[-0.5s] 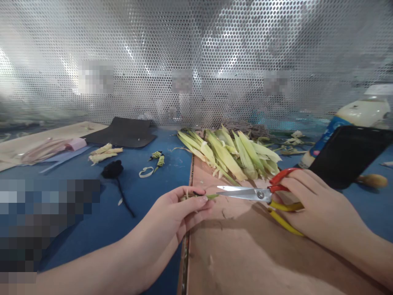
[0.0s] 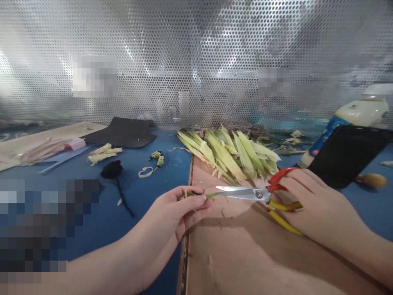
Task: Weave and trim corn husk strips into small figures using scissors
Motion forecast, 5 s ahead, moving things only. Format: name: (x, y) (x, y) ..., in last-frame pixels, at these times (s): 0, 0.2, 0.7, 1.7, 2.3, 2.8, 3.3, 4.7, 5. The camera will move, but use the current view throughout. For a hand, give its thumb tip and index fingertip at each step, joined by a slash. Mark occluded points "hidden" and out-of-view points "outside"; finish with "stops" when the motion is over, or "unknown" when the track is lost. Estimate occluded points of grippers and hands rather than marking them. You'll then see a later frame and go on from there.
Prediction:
small woven green corn husk figure: (195, 194) (195, 194) (203, 197) (203, 196) (203, 195) (203, 195) (205, 196) (207, 199) (206, 199)
right hand: (270, 195)/(278, 191) (271, 195)/(278, 191) (273, 192)/(278, 191) (274, 192)/(281, 193) (273, 192)/(280, 192) (277, 193)/(282, 195) (274, 193)/(279, 196) (281, 197)/(285, 206) (280, 196)/(282, 202)

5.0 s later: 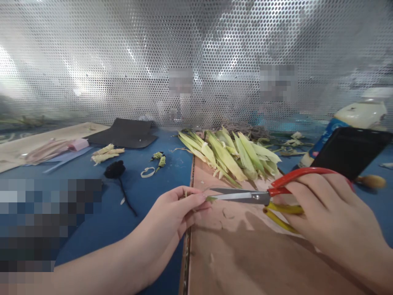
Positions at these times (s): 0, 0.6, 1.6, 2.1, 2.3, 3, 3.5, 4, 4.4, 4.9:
scissors with red and yellow handles: (259, 197) (258, 199) (255, 202) (253, 202) stops
right hand: (280, 197)/(282, 202) (280, 198)/(282, 206) (276, 199)/(278, 199) (270, 198)/(275, 203) (270, 198)/(276, 203) (269, 198)/(274, 199) (266, 197)/(270, 196) (263, 198)/(269, 197) stops

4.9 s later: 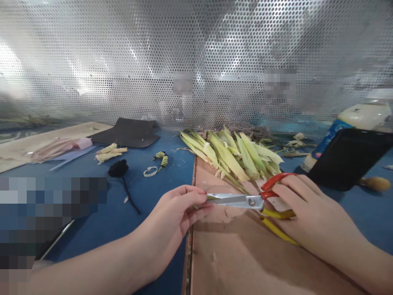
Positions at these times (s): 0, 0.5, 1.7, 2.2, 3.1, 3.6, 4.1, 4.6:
scissors with red and yellow handles: (253, 202) (253, 203) (251, 203) (251, 203) (251, 204) (251, 204) (251, 204) (262, 190)
small woven green corn husk figure: (208, 198) (197, 205) (196, 206) (196, 206) (197, 206) (197, 206) (197, 207) (202, 204)
left hand: (207, 194)/(204, 196) (203, 196)/(205, 198) (203, 199)/(206, 198) (202, 199)/(208, 197) (202, 200)/(207, 193) (203, 201)/(207, 196) (201, 204)/(207, 196) (207, 197)/(209, 195)
right hand: (265, 200)/(273, 199) (265, 200)/(273, 200) (263, 202)/(268, 203) (262, 205)/(270, 206) (260, 205)/(268, 208) (261, 205)/(265, 204) (263, 204)/(266, 203) (271, 196)/(273, 191)

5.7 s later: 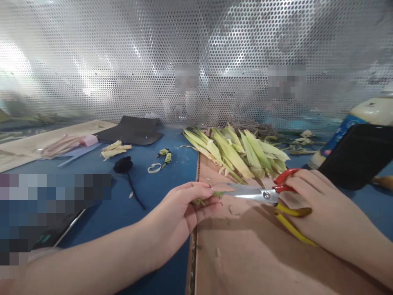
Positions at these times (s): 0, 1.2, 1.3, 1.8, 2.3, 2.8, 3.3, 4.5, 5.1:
scissors with red and yellow handles: (268, 196) (267, 198) (267, 198) (267, 197) (271, 198) (269, 204) stops
small woven green corn husk figure: (205, 199) (217, 196) (217, 197) (218, 195) (217, 193) (204, 193) (206, 194) stops
left hand: (212, 191)/(212, 190) (218, 193)/(210, 189) (217, 193)/(209, 189) (216, 193)/(208, 188) (218, 191)/(209, 186) (224, 193)/(214, 187) (226, 197)/(215, 190) (225, 203)/(217, 190) (225, 201)/(217, 190)
right hand: (276, 198)/(285, 202) (282, 198)/(289, 203) (281, 198)/(289, 203) (281, 197)/(286, 202) (282, 201)/(288, 206) (281, 208)/(281, 206) (280, 206)/(283, 206) (281, 207)/(281, 205) (279, 208)/(277, 207)

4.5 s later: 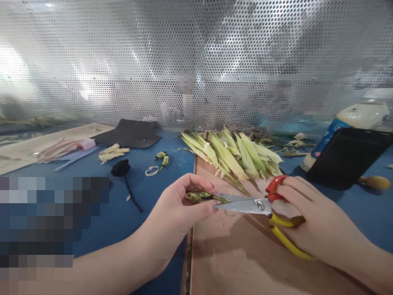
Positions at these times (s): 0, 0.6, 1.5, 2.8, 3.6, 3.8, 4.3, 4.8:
scissors with red and yellow handles: (262, 206) (262, 206) (261, 206) (258, 208) (263, 192) (257, 193) (251, 201) (250, 200)
small woven green corn husk figure: (202, 197) (201, 195) (201, 194) (203, 197) (202, 194) (198, 198) (193, 241) (193, 241)
left hand: (218, 204)/(211, 192) (219, 202)/(210, 191) (220, 203)/(212, 191) (217, 213)/(213, 196) (219, 200)/(211, 190) (204, 181)/(205, 189) (218, 199)/(230, 203) (214, 188)/(221, 187)
right hand: (273, 207)/(273, 205) (270, 209)/(269, 207) (271, 208)/(267, 209) (269, 214)/(265, 210) (272, 198)/(273, 198) (269, 200)/(269, 201) (264, 208)/(265, 204) (265, 207)/(264, 202)

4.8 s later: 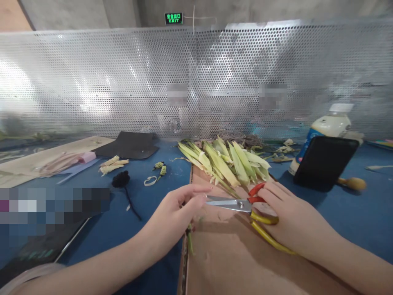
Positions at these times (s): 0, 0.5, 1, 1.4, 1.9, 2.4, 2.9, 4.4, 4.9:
scissors with red and yellow handles: (242, 205) (245, 196) (252, 196) (247, 204) stops
small woven green corn husk figure: (189, 234) (199, 206) (196, 205) (195, 203) (195, 203) (198, 201) (202, 198) (198, 196) (196, 198)
left hand: (205, 194)/(213, 193) (200, 206)/(201, 187) (201, 198)/(203, 190) (200, 197)/(202, 189) (200, 198)/(201, 190) (200, 197)/(202, 190) (200, 198)/(201, 189) (204, 198)/(202, 191) (206, 200)/(203, 191)
right hand: (255, 210)/(254, 206) (257, 203)/(258, 197) (261, 200)/(264, 198) (257, 206)/(257, 202) (258, 207)/(256, 201) (257, 208)/(256, 202) (258, 206)/(255, 201) (257, 208)/(255, 205) (259, 211)/(254, 206)

